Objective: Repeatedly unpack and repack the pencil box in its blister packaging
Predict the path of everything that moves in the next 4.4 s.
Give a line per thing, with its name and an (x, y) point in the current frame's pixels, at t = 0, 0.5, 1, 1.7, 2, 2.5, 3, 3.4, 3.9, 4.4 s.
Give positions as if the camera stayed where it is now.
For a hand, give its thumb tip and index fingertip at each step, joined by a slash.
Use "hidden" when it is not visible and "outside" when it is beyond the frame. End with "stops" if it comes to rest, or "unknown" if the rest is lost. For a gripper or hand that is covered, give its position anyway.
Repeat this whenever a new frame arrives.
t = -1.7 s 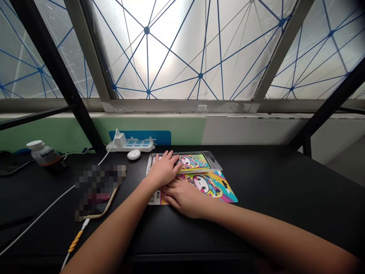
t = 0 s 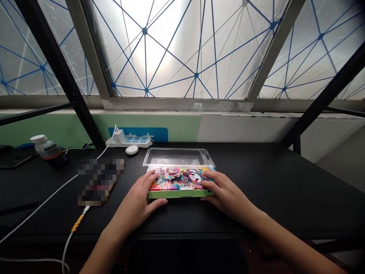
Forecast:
green cartoon pencil box: (181, 183) (185, 186) (183, 177) (177, 180) (177, 177) (180, 185) (181, 180) (181, 152) (177, 157) (172, 154)
left hand: (162, 197)/(160, 176) (161, 199)/(152, 165) (159, 190)/(157, 176) (162, 196)/(151, 166) (161, 191)/(150, 163) (158, 189)/(150, 170) (150, 183)/(148, 166) (163, 155)/(152, 140) (167, 158)/(161, 148) (174, 152)/(169, 145)
right hand: (204, 195)/(200, 185) (207, 166)/(206, 169) (211, 191)/(207, 172) (178, 175)/(180, 174) (177, 165)/(179, 166) (211, 212)/(201, 181) (208, 186)/(207, 168) (206, 163)/(206, 148) (191, 169)/(191, 153) (182, 199)/(175, 170)

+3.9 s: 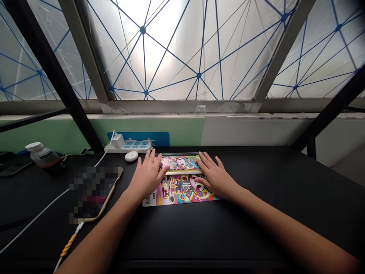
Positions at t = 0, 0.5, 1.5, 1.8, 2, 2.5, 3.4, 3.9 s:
colorful printed backing card: (185, 190) (186, 185) (226, 180) (233, 182) (236, 180) (245, 175) (232, 180) (226, 178)
green cartoon pencil box: (179, 164) (174, 160) (170, 167) (170, 172) (170, 172) (170, 172) (185, 176) (187, 176)
clear plastic blister tray: (180, 163) (180, 163) (170, 168) (171, 173) (171, 173) (171, 173) (186, 179) (187, 177)
left hand: (168, 166)/(161, 155) (176, 158)/(170, 150) (173, 164)/(175, 160) (182, 169)/(177, 168) (181, 169)/(176, 168) (181, 169)/(176, 168) (180, 151)/(181, 151) (157, 143)/(167, 149)
right hand: (195, 178)/(195, 159) (186, 216)/(177, 181) (217, 166)/(227, 173) (214, 167)/(218, 169) (210, 166)/(215, 170) (219, 161)/(223, 162) (210, 165)/(215, 169) (213, 172)/(211, 159)

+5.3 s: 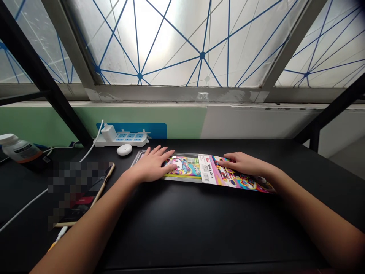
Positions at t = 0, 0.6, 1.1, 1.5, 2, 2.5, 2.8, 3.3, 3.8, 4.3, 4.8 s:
colorful printed backing card: (237, 173) (255, 177) (251, 177) (243, 181) (237, 179) (211, 177) (191, 174) (198, 169) (187, 177) (188, 178) (188, 146)
green cartoon pencil box: (172, 166) (170, 166) (170, 166) (178, 172) (180, 173) (180, 173) (180, 171) (180, 168) (180, 164) (182, 163) (186, 159)
clear plastic blister tray: (173, 167) (171, 167) (171, 167) (179, 173) (182, 175) (182, 175) (181, 172) (180, 168) (179, 163) (182, 164) (184, 159)
left hand: (178, 165)/(174, 151) (187, 171)/(186, 157) (187, 171)/(186, 157) (206, 174)/(202, 158) (154, 132)/(160, 139) (151, 132)/(161, 141) (159, 135)/(166, 146) (184, 158)/(172, 154) (186, 165)/(175, 156) (184, 174)/(178, 153) (181, 162)/(175, 142)
right hand: (220, 164)/(230, 169) (215, 160)/(216, 164) (212, 159)/(213, 162) (203, 161)/(202, 158) (227, 171)/(221, 160) (199, 170)/(201, 163) (175, 168)/(180, 161) (204, 166)/(213, 157) (201, 176)/(194, 174) (194, 171)/(193, 154) (198, 165)/(204, 150)

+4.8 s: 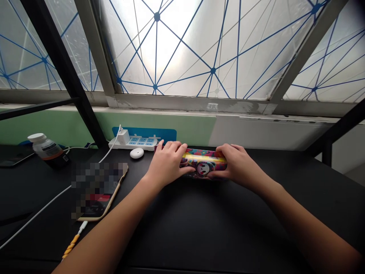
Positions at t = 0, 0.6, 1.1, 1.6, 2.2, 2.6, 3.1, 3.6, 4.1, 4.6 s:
colorful printed backing card: (198, 153) (186, 168) (205, 170) (220, 169) (272, 178) (209, 202) (198, 192) (196, 178) stops
green cartoon pencil box: (198, 165) hidden hidden hidden (186, 164) (186, 164) (186, 164) (188, 163) (193, 163) (202, 209)
clear plastic blister tray: (198, 164) (194, 165) (191, 165) stops
left hand: (193, 168)/(188, 148) (196, 187)/(194, 162) (198, 187)/(189, 158) (191, 166)/(185, 152) (183, 163)/(180, 154) (186, 163)/(187, 162) (187, 163)/(189, 162) (187, 165)/(188, 158) (180, 164)/(176, 152) (172, 221)/(175, 200)
right hand: (209, 172)/(215, 157) (195, 191)/(188, 167) (223, 195)/(209, 172) (190, 199)/(182, 169) (259, 177)/(239, 162) (187, 219)/(173, 204) (181, 198)/(176, 197) (200, 170)/(199, 159) (207, 164)/(208, 157) (226, 227)/(223, 208)

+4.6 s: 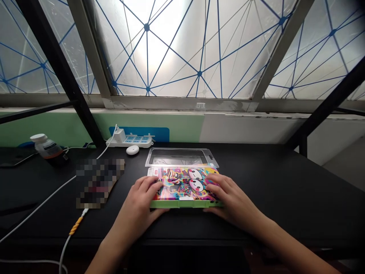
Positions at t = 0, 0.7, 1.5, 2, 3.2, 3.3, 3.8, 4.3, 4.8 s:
green cartoon pencil box: (185, 189) (187, 189) (182, 182) (185, 183) (185, 186) (185, 186) (185, 179) (181, 150) (179, 155)
left hand: (162, 203)/(164, 185) (163, 204)/(148, 167) (155, 190)/(153, 170) (161, 197)/(152, 166) (152, 187)/(152, 171) (151, 186)/(151, 174) (152, 189)/(148, 170) (165, 158)/(161, 146) (180, 157)/(175, 148)
right hand: (206, 205)/(204, 190) (215, 167)/(207, 168) (209, 178)/(217, 186) (180, 185)/(181, 172) (224, 208)/(218, 180) (222, 204)/(217, 180) (212, 195)/(213, 176) (202, 158)/(203, 148) (185, 187)/(180, 180)

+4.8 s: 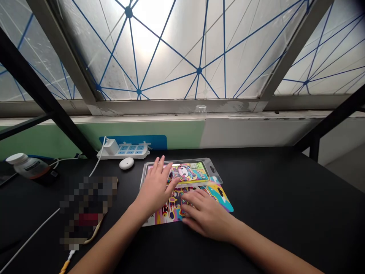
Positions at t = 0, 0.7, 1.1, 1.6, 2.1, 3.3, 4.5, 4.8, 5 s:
colorful printed backing card: (187, 204) (201, 220) (221, 198) (229, 191) (241, 192) (239, 198) (199, 191) (194, 185) (193, 186)
green cartoon pencil box: (178, 173) (178, 173) (161, 182) (162, 186) (162, 187) (187, 193) hidden hidden (191, 178)
clear plastic blister tray: (180, 174) (180, 174) (162, 184) (162, 188) (163, 189) (187, 195) hidden hidden (191, 177)
left hand: (179, 178)/(173, 163) (166, 170)/(163, 159) (174, 176)/(170, 176) (176, 182)/(176, 170) (181, 186)/(180, 173) (161, 159)/(167, 159) (168, 170)/(170, 166) (171, 171)/(171, 168) (167, 183)/(167, 186)
right hand: (185, 217)/(179, 206) (192, 197)/(197, 197) (209, 179)/(217, 181) (220, 172)/(224, 177) (210, 176)/(214, 176) (217, 184)/(215, 179) (215, 178)/(214, 174) (212, 176)/(217, 172) (219, 183)/(230, 185)

